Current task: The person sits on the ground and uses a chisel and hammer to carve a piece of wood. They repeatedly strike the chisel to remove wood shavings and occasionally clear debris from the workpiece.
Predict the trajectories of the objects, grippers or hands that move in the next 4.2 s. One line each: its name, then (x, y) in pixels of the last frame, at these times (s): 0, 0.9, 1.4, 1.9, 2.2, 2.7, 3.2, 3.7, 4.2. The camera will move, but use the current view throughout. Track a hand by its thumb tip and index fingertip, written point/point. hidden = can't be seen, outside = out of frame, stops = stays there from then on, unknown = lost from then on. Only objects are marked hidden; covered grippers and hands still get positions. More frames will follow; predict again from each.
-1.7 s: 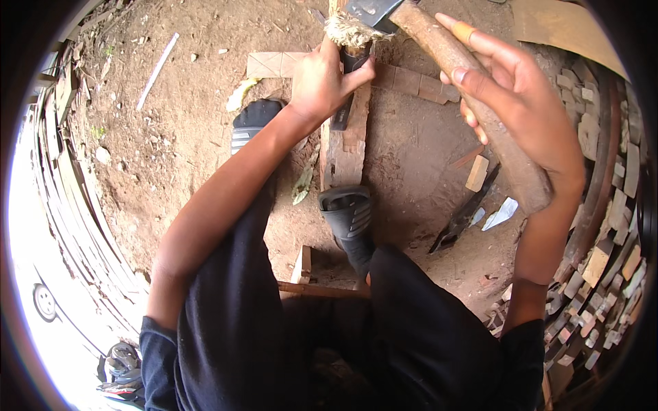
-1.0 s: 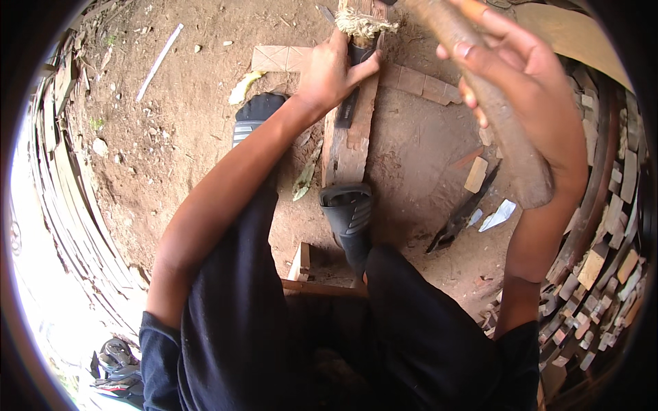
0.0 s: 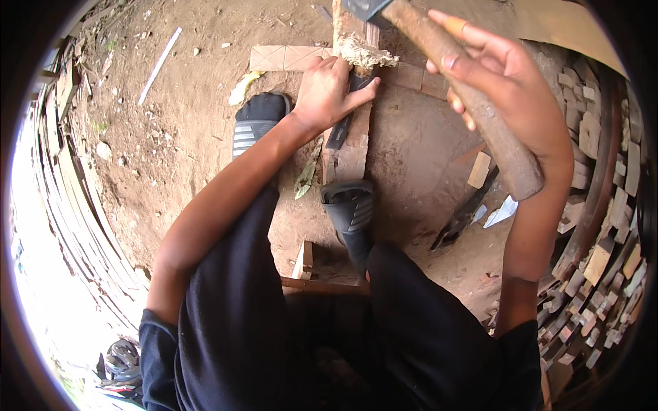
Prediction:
chisel with frayed wooden handle: (355, 86) (352, 68) (254, 64) (171, 180) (74, 254) hidden hidden hidden hidden
hatchet-style hammer with wooden handle: (452, 67) (435, 158) (427, 161) stops
left hand: (379, 84)/(341, 75) (380, 60)/(376, 69) (281, 34)/(270, 51) (192, 156)/(185, 172) (68, 220)/(77, 233) unknown
right hand: (443, 64)/(429, 22) (436, 158)/(434, 146) (551, 391)/(562, 366) outside unknown

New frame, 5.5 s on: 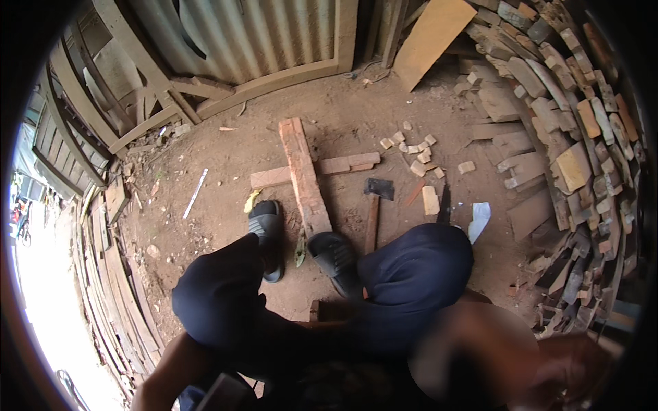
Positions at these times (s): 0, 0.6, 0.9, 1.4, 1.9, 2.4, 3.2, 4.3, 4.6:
chisel with frayed wooden handle: (214, 399) (130, 297) (133, 287) (133, 271) (130, 258) (124, 237) (305, 155) (317, 166) (314, 169)
hatchet-style hammer with wooden handle: (374, 212) (374, 212) (374, 212) (374, 212) (374, 212) (374, 212) (374, 212) (387, 188) (357, 123)
left hand: (100, 410)/(106, 393) (76, 314)/(94, 306) (78, 292)/(98, 289) (81, 253)/(100, 256) (80, 228)/(98, 244) (78, 197)/(96, 214) (318, 138)/(316, 142) (328, 157)/(327, 157) (325, 158)/(324, 158)

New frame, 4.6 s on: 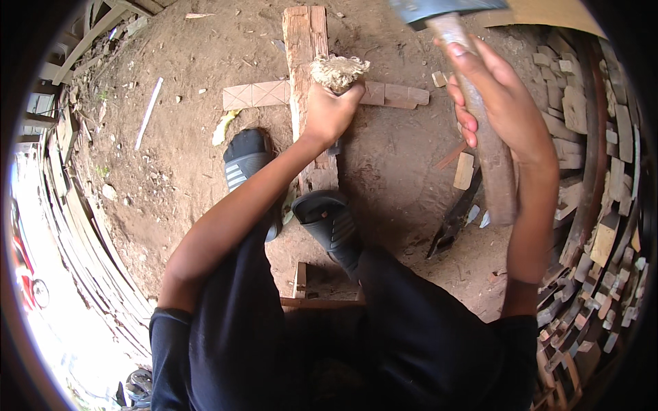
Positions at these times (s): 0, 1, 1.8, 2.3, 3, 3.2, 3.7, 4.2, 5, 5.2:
hatchet-style hammer with wooden handle: (476, 87) (425, 71) (418, 55) (424, 80) (433, 54) (417, 75) (417, 76) (419, 66) (422, 76) (419, 72)
left hand: (360, 88)/(358, 84) (353, 80)/(345, 97) (354, 79)/(343, 100) (358, 83)/(347, 101) (357, 80)/(348, 100) (352, 79)/(344, 101) (358, 81)/(347, 103) (361, 81)/(351, 101) (363, 86)/(349, 103) (360, 88)/(345, 107)
right hand: (447, 55)/(434, 57) (388, 50)/(394, 22) (387, 35)/(392, 13) (393, 56)/(391, 33) (392, 21)/(395, 5) (384, 61)/(380, 38) (385, 57)/(383, 31) (391, 45)/(388, 22) (396, 56)/(395, 31) (390, 59)/(391, 31)

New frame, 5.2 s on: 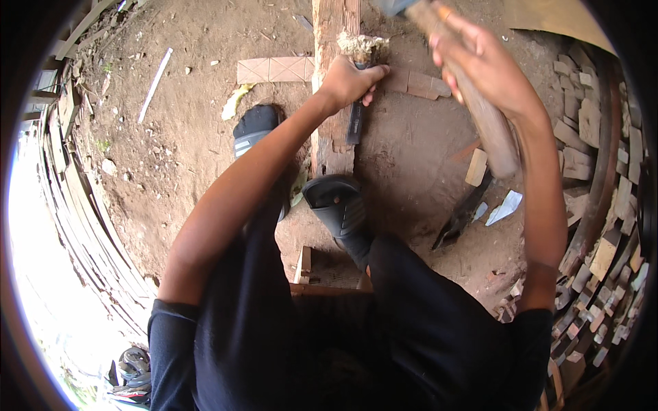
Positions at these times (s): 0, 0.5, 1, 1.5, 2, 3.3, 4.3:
chisel with frayed wooden handle: (360, 78) (368, 68) (337, 72) (325, 75) (333, 70) (334, 67) (333, 77)
hatchet-style hammer with wooden handle: (460, 64) (496, 61) (494, 68) (437, 80) (448, 68) (433, 61) (427, 69)
left hand: (387, 72)/(371, 90) (395, 59)/(380, 81) (365, 59)/(358, 67) (353, 65)/(350, 73) (357, 60)/(351, 75) (353, 56)/(349, 71) (357, 61)/(351, 75)
right hand: (430, 46)/(429, 18) (467, 18)/(457, 6) (464, 14)/(448, 2) (411, 54)/(395, 7) (409, 38)/(389, 8) (401, 38)/outside (403, 59)/(395, 9)

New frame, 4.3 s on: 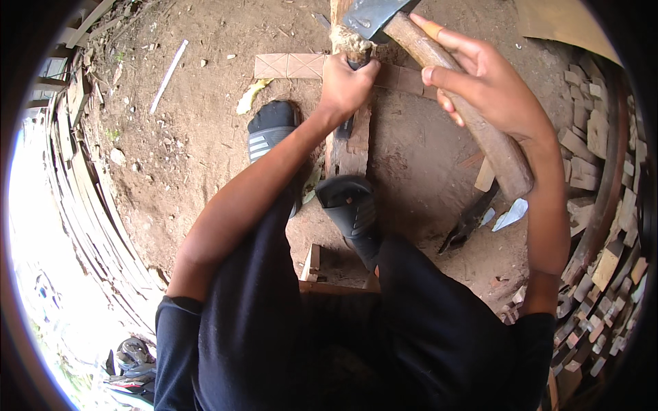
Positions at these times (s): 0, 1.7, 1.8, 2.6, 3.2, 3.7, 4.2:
chisel with frayed wooden handle: (350, 76) (329, 78) (326, 77) (326, 71) (333, 70) (346, 71) (339, 69)
hatchet-style hammer with wooden handle: (447, 74) (433, 173) (431, 172) (413, 178) (405, 177) stops
left hand: (374, 61)/(368, 75) (352, 60)/(344, 77) (345, 56)/(337, 74) (343, 51)/(336, 68) (353, 52)/(345, 69) (369, 60)/(355, 78) (364, 57)/(354, 73)
right hand: (426, 62)/(417, 13) (424, 164)/(421, 166) (423, 164)/(418, 166) (398, 180)/(395, 180) (387, 181)/(385, 180) stops

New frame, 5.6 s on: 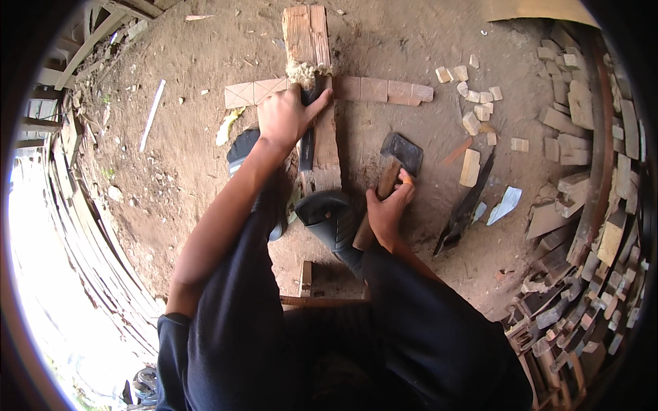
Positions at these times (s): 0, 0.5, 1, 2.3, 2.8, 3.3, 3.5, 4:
left hand: (330, 95)/(296, 102) (326, 93)/(299, 103) (324, 93)/(298, 103) (302, 87)/(292, 108) (295, 91)/(289, 98) (293, 87)/(291, 93) (294, 86)/(292, 92) (323, 94)/(295, 90)
right hand: (376, 186)/(401, 172) (360, 183)/(367, 165) (359, 184)/(365, 166) (358, 185)/(362, 169) (357, 184)/(361, 170) (358, 185)/(362, 170) (358, 185)/(362, 170) (375, 184)/(382, 165)

